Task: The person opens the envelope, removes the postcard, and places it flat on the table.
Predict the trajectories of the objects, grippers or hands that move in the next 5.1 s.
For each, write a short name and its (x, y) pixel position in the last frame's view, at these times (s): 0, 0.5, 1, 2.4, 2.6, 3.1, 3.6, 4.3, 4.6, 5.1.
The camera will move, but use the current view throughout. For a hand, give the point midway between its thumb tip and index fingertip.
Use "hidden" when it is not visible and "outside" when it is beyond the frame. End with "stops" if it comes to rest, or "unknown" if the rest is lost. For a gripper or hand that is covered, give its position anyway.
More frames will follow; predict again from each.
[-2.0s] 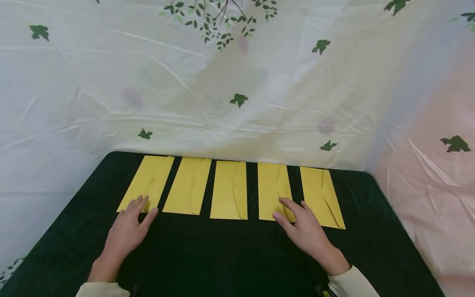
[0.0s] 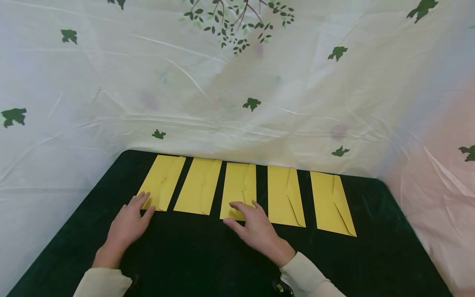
right hand: (227, 211) (215, 210) (201, 209) (172, 204) (167, 203) (160, 205) (159, 205) stops

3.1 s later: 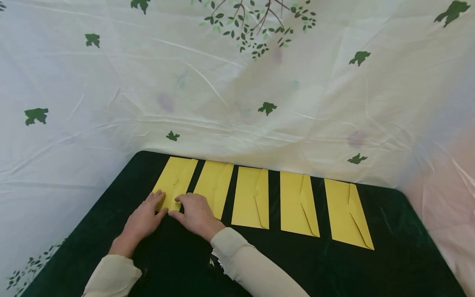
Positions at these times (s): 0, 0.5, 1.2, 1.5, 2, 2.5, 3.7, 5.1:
right hand: (174, 206) (172, 206) (170, 206) (169, 207) (170, 206) (170, 206) (181, 204) (190, 193)

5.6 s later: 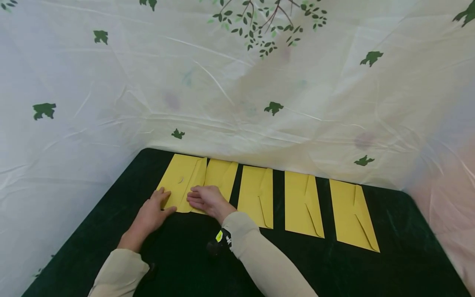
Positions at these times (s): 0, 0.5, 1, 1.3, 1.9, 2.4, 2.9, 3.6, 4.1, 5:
right hand: (192, 189) (191, 186) (190, 184) (191, 183) (192, 181) (193, 181) (190, 182) (184, 185) (185, 184) (187, 179)

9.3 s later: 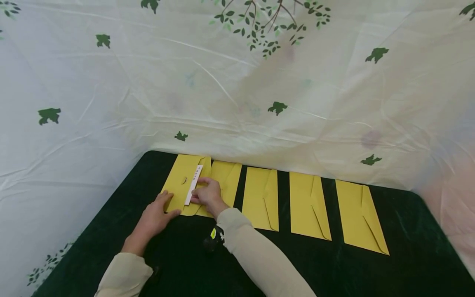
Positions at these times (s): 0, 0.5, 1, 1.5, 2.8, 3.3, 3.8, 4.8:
right hand: (194, 186) (197, 186) (199, 185) (201, 185) (203, 186) (203, 186) (205, 185) (207, 186)

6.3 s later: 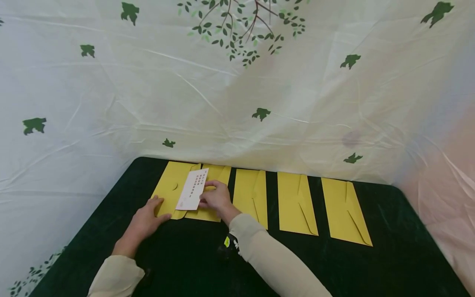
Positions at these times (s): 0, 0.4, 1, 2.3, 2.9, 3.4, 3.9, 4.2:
white postcard with red writing: (192, 190) (192, 189) (191, 191) (194, 198) (194, 208) (193, 221) (193, 232) (192, 238)
right hand: (201, 190) (203, 190) (204, 192) (208, 201) (209, 210) (208, 223) (210, 233) (210, 239)

